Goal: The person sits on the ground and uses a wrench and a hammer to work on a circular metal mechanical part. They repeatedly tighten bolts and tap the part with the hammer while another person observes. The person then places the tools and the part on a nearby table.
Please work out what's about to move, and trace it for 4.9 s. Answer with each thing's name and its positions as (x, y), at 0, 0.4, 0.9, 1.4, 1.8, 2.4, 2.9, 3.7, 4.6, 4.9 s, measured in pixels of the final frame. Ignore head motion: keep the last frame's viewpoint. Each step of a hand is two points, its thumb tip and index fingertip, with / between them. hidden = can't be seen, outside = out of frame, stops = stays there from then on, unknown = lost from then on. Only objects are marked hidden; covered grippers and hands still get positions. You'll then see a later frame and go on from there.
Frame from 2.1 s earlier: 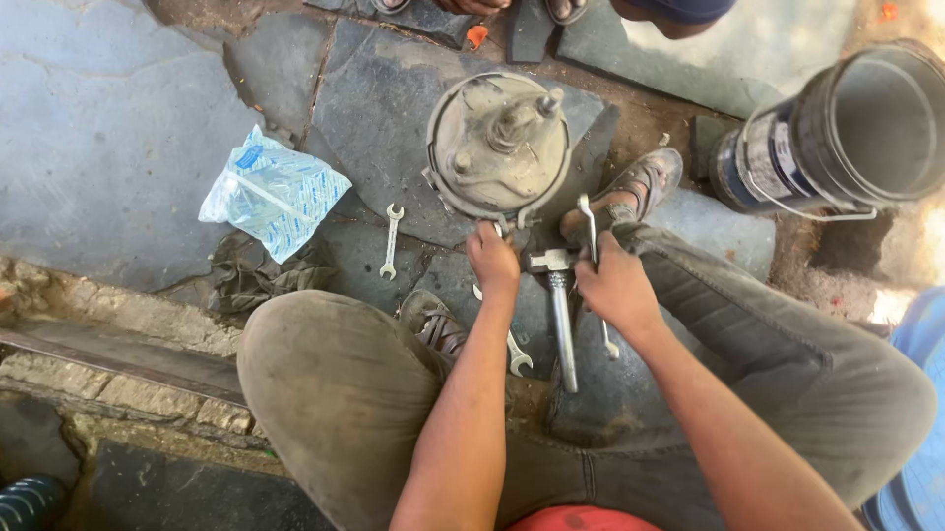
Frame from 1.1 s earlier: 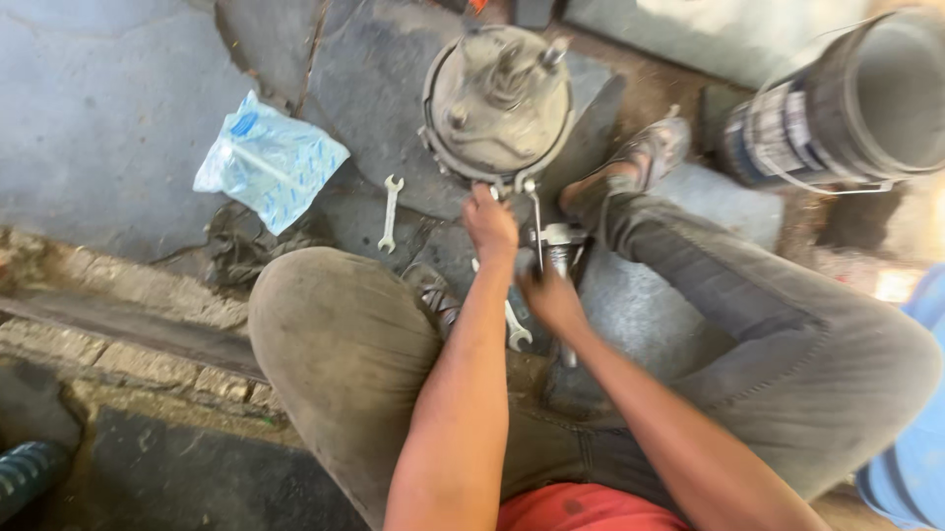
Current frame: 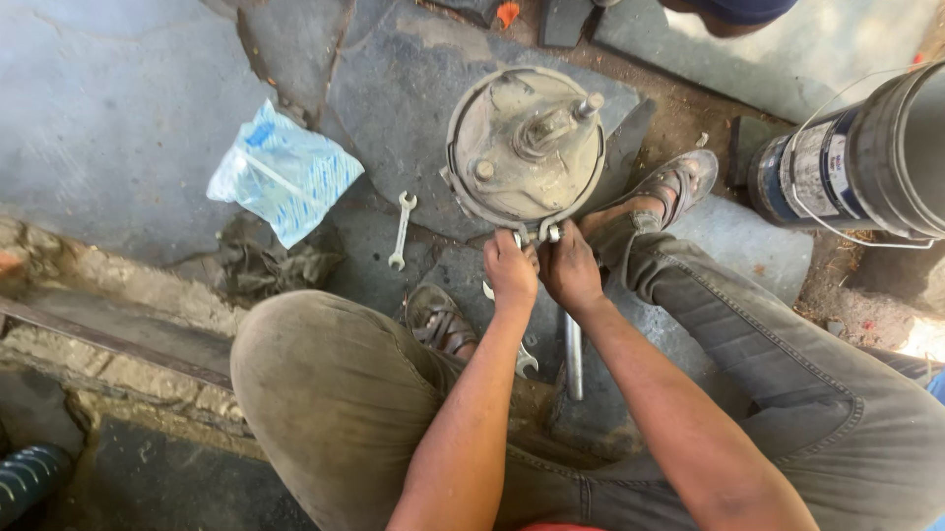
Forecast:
long ring spanner: (557, 246) (549, 223) (570, 330) (585, 274) (557, 245) (561, 242) (569, 300) (586, 293) (556, 245) (558, 245)
small open-ended spanner: (517, 239) (512, 212) (517, 239) (511, 234) (516, 236) (524, 224) (527, 222) (505, 233) (519, 236) (519, 238)
left hand: (498, 224)/(514, 235) (495, 223)/(506, 231) (502, 218)/(523, 234) (495, 227)/(509, 233) (500, 224)/(518, 235) (513, 225)/(518, 225) (522, 223)/(522, 222) (489, 219)/(508, 232) (500, 226)/(516, 235) (504, 229)/(520, 238)
right hand: (541, 245)/(557, 217) (528, 236)/(530, 242) (551, 348)/(557, 361) (577, 280)/(589, 259) (543, 250)/(554, 233) (542, 260)/(543, 275) (550, 341)/(557, 350) (575, 300)/(580, 290) (536, 256)/(548, 253) (530, 259)/(542, 263)

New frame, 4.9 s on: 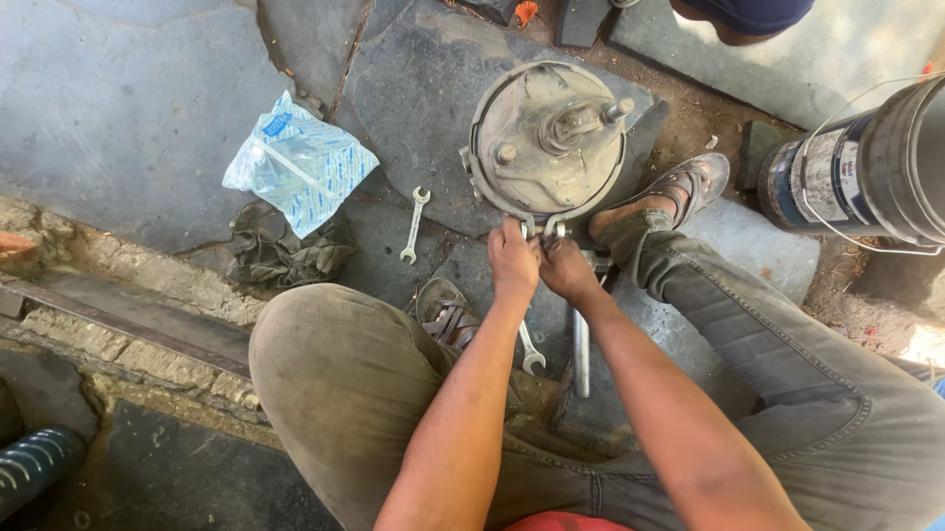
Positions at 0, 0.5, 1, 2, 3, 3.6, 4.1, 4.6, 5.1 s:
long ring spanner: (560, 239) (559, 238) (557, 232) (588, 268) (558, 232) (558, 233) (556, 264) (567, 284) (563, 325)
small open-ended spanner: (523, 230) (522, 229) (522, 217) (538, 186) (522, 223) (524, 222) (524, 221) (528, 212) (522, 233)
left hand: (509, 221)/(523, 230) (507, 218)/(521, 225) (509, 210)/(511, 212) (528, 200)/(525, 202) (504, 211)/(518, 220) (513, 207)/(519, 217) (507, 210)/(522, 218) (511, 202)/(527, 210) (519, 221)/(513, 218)
right hand: (533, 252)/(543, 256) (540, 245)/(527, 251) (543, 258)/(532, 256) (580, 312)/(570, 313) (549, 241)/(563, 221) (536, 243)/(531, 252) (536, 288)/(537, 313) (554, 320)/(559, 339) (547, 333)/(552, 343)

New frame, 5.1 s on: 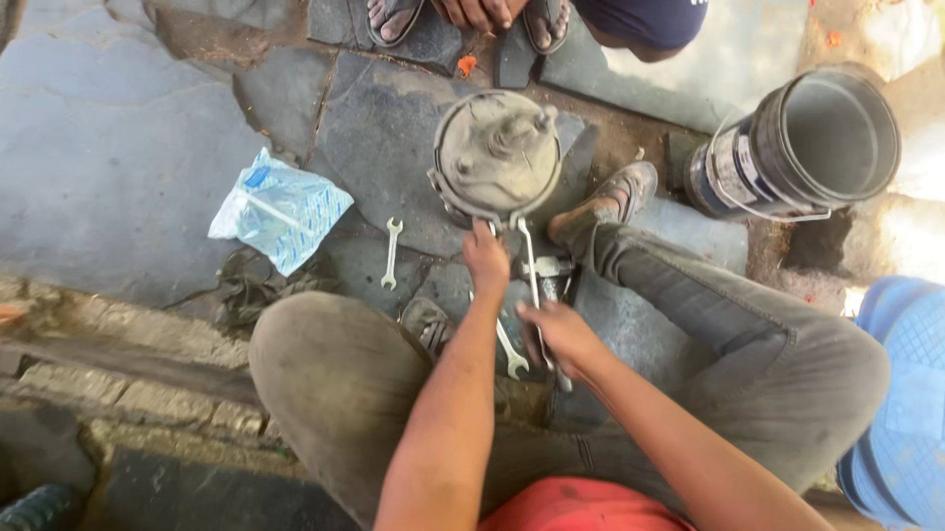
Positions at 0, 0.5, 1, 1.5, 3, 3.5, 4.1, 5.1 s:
long ring spanner: (534, 295) (526, 270) (380, 169) (422, 81) (445, 80) (468, 84) (422, 81) (365, 254)
steel-handled hammer: (551, 292) (551, 292) (556, 270) (627, 229) (615, 50) (608, 68) (593, 257) (549, 271)
small open-ended spanner: (492, 229) (523, 274) (451, 83) outside outside (567, 9) outside (375, 201)
left hand: (487, 216)/(483, 218) (509, 230)/(518, 254) (398, 155)/(404, 175) (488, 47)/(467, 40) (490, 89)/(488, 72) (501, 106)/(507, 92) (434, 72)/(436, 83) (370, 230)/(366, 243)
right hand: (521, 303)/(527, 313) (543, 292)/(552, 291) (525, 298)/(549, 287) (573, 275)/(568, 272) (581, 158)/(594, 132) (579, 172)/(591, 143) (538, 290)/(546, 286) (556, 324)/(559, 316)

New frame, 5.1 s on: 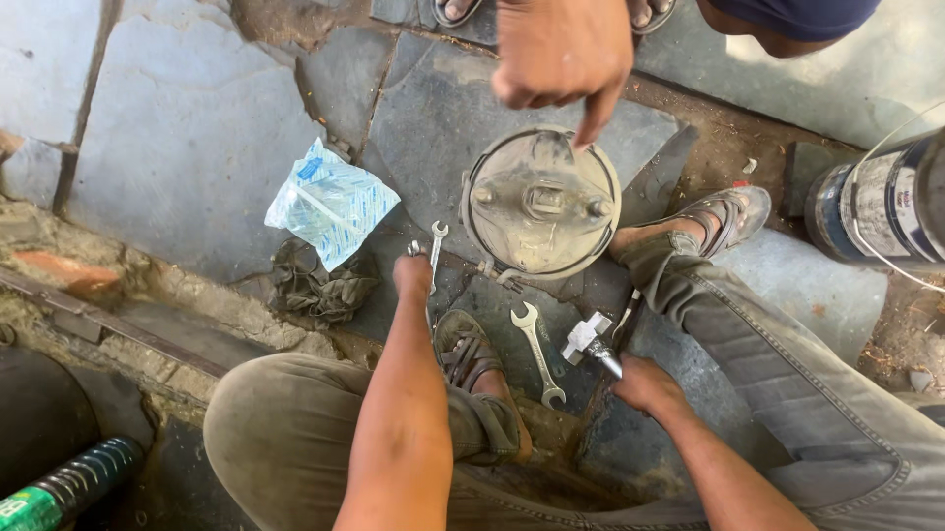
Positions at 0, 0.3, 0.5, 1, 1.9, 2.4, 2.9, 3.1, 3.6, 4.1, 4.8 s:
round metal brake chamber: (542, 204) (542, 204) (542, 204) (550, 203) (605, 232) (586, 225) (593, 228) (597, 237) (568, 244) (573, 234) (586, 234)
long ring spanner: (418, 273) (419, 283) (421, 293) stops
steel-handled hammer: (608, 361) (611, 355) (612, 357) (613, 353) (738, 342) (809, 293) (823, 200) (759, 199) (686, 101) (534, 46) (514, 139)
small open-ended spanner: (416, 252) (480, 307) stops
left hand: (424, 250)/(420, 260) (430, 216)/(417, 219) (471, 204)/(454, 176) (491, 150)/(481, 137) (599, 168)/(610, 155) (590, 165)/(583, 117) (604, 178)/(564, 76) (614, 189)/(581, 74) (597, 286)/(564, 248) (680, 313)/(663, 268) (679, 292)/(675, 268)
right hand: (617, 388)/(622, 376) (619, 384)/(626, 371) (621, 381)/(628, 373) (617, 378)/(626, 370) (715, 323)/(741, 299) (760, 276)/(773, 264) (760, 201)/(774, 169) (726, 222)/(733, 181) (712, 141)/(713, 103) (614, 77)/(576, 33) (593, 140)/(555, 136)

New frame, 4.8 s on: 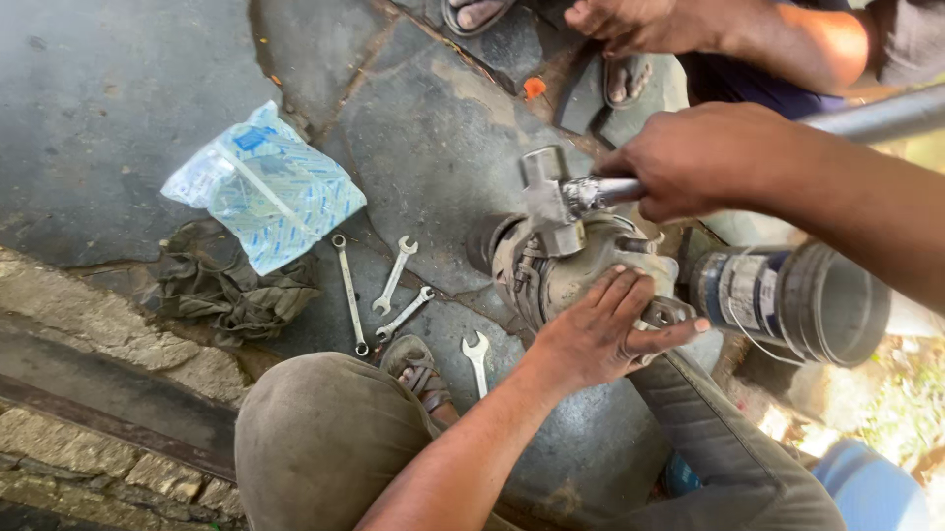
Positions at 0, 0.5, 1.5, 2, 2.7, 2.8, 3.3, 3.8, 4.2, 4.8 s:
round metal brake chamber: (579, 276) (583, 279) (585, 294) (632, 315) (615, 317) (614, 313) (611, 300) (597, 299) (598, 256) (586, 237)
steel-handled hammer: (628, 189) (669, 171) (670, 203) (765, 457) (715, 443) (672, 444) (553, 424) (564, 411) stops
left hand: (650, 341)/(698, 330) (655, 348)/(707, 333) (673, 364)/(711, 330) (683, 324)/(659, 234) (644, 278)/(639, 252) (642, 270)/(637, 247) (626, 260)/(631, 241) (623, 259)/(625, 239) (589, 274)/(580, 252) (410, 228)/(402, 221)
right hand: (655, 206)/(598, 185) (693, 189)/(632, 152) (696, 231)/(634, 171) (781, 498)/(755, 433) (710, 453)/(673, 405) (660, 461)/(624, 421) (548, 437)/(536, 402) (651, 362)/(632, 312) (699, 224)/(634, 192) (525, 325)/(523, 325)

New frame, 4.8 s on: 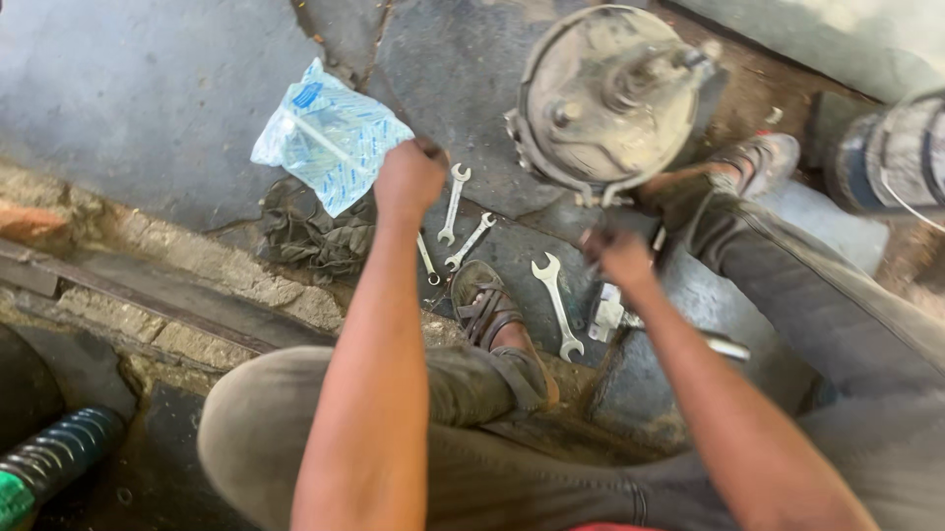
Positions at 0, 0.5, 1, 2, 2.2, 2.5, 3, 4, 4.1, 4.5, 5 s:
long ring spanner: (424, 254) (424, 254) (424, 254) (470, 241) (532, 290) (640, 342) (671, 294) (633, 297) (632, 302) (642, 296) (631, 265)
small open-ended spanner: (470, 242) (470, 242) (453, 214) (382, 97) (408, 130) (537, 262) (549, 323) (590, 238) (590, 238) (590, 246) (575, 213)
left hand: (441, 154)/(435, 152) (466, 235)/(467, 240) (462, 199)/(460, 195) (405, 69)/(406, 67) (424, 86)/(434, 83) (525, 186)/(550, 195) (547, 231)/(568, 250) (570, 220)/(559, 222) (570, 218)/(560, 227) (569, 214)/(558, 211) (561, 207)/(548, 201)
right hand: (593, 245)/(592, 247) (543, 297)/(549, 291) (525, 278)/(530, 271) (482, 273)/(484, 271) (539, 313)/(548, 299) (631, 360)/(621, 344) (652, 311)/(646, 297) (626, 322)/(616, 308) (625, 323)/(616, 311) (629, 325)/(619, 299) (612, 282)/(609, 272)

